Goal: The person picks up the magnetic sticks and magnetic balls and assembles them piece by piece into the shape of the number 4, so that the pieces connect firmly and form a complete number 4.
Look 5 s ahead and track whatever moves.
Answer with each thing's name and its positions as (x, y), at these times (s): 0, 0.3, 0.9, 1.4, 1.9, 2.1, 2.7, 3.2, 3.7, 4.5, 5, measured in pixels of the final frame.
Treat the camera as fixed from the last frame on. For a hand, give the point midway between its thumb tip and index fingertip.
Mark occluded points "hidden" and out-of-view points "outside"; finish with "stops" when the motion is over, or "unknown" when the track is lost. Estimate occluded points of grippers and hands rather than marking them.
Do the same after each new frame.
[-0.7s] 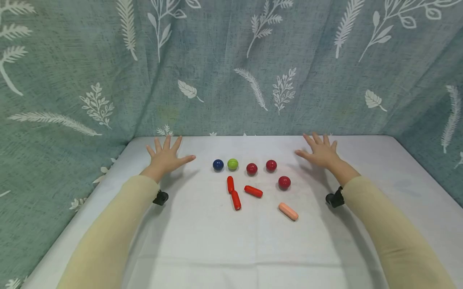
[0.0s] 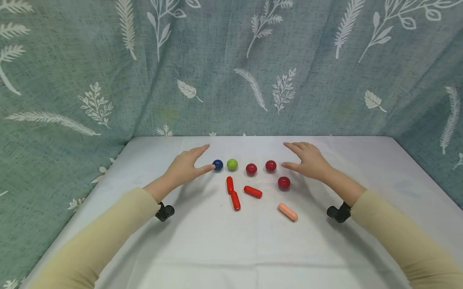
red magnetic ball: (251, 169) (251, 169) (251, 169) (251, 169) (251, 169) (251, 169) (251, 169) (251, 169) (251, 169) (243, 177) (242, 182)
left hand: (203, 156) (213, 168) (229, 172) (234, 173) (238, 188) (240, 190) (240, 191) (242, 184) (246, 169) (237, 176) (236, 182)
right hand: (275, 154) (264, 167) (247, 185) (245, 190) (245, 193) (246, 193) (247, 191) (250, 189) (250, 189) (251, 189) (253, 185)

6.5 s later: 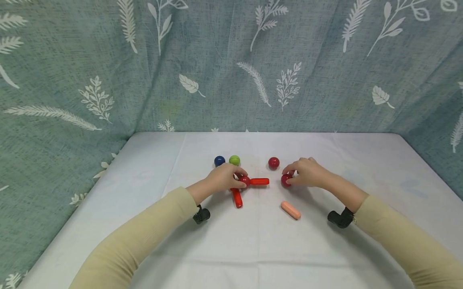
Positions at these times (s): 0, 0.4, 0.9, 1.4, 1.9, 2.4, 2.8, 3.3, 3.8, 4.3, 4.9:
red magnetic stick: (260, 181) (259, 182) (259, 182) (260, 182) (260, 182) (261, 184) (262, 185) (259, 181) (256, 176) stops
red magnetic ball: (245, 181) (245, 181) (244, 181) (245, 182) (245, 184) (247, 191) (248, 192) (249, 192) (251, 190) stops
red magnetic ball: (287, 181) (287, 181) (279, 181) (275, 181) (275, 180) (274, 179) (273, 179) (268, 173) (259, 167) (252, 164) (252, 164)
left hand: (238, 182) (238, 182) (238, 182) (238, 182) (238, 184) (239, 190) (241, 192) (241, 192) (245, 190) stops
right hand: (277, 179) (277, 180) (269, 181) (265, 182) (265, 181) (265, 178) (266, 177) (271, 171) (275, 185) (278, 206) (275, 209)

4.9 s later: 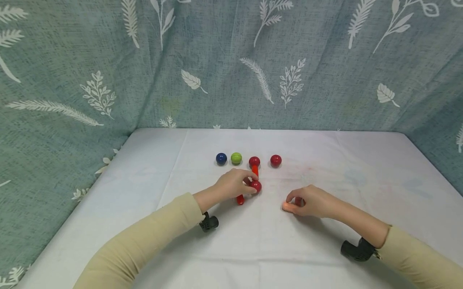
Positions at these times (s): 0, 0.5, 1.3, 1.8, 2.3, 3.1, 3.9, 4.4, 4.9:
peach magnetic stick: (292, 208) (288, 198) (271, 186) stops
red magnetic ball: (276, 161) (276, 161) (276, 161) (276, 161) (276, 161) (276, 161) (276, 160) (275, 161) (280, 170)
right hand: (277, 208) (276, 199) (261, 187) (261, 187) (260, 187) (261, 187) (269, 158) (264, 160) (269, 170)

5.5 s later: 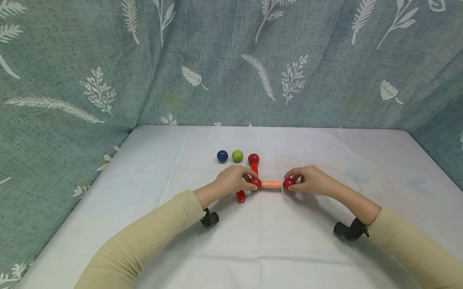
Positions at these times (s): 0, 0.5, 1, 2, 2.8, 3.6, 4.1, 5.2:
left hand: (248, 183) (249, 183) (248, 183) (249, 183) (246, 178) (234, 190) (237, 194) (239, 192)

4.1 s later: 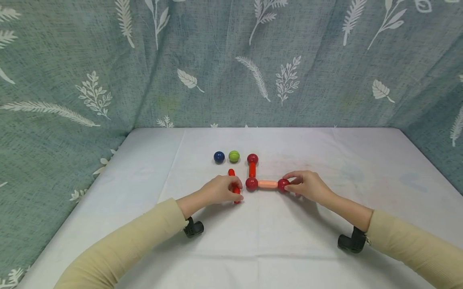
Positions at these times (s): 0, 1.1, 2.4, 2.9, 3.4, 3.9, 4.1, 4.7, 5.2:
red magnetic stick: (237, 193) (241, 191) (236, 187) (253, 167) (268, 161) (280, 168) (282, 168) stops
left hand: (234, 194) (236, 192) (235, 183) (249, 163) (263, 155) (273, 163) (274, 164) (273, 166) (274, 169)

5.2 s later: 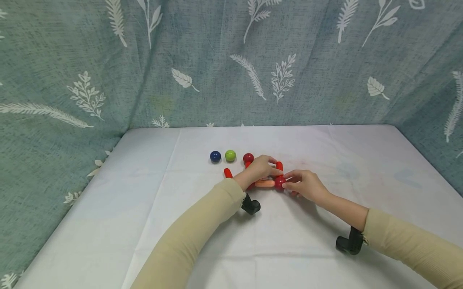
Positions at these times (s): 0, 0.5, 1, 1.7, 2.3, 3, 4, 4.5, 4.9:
blue magnetic ball: (216, 157) (216, 157) (216, 157) (216, 157) (215, 157) (219, 148) (257, 144) (269, 149) (276, 155)
left hand: (270, 168) (270, 169) (256, 153) (213, 144) (209, 154) (213, 147) (250, 142) (262, 147) (269, 152)

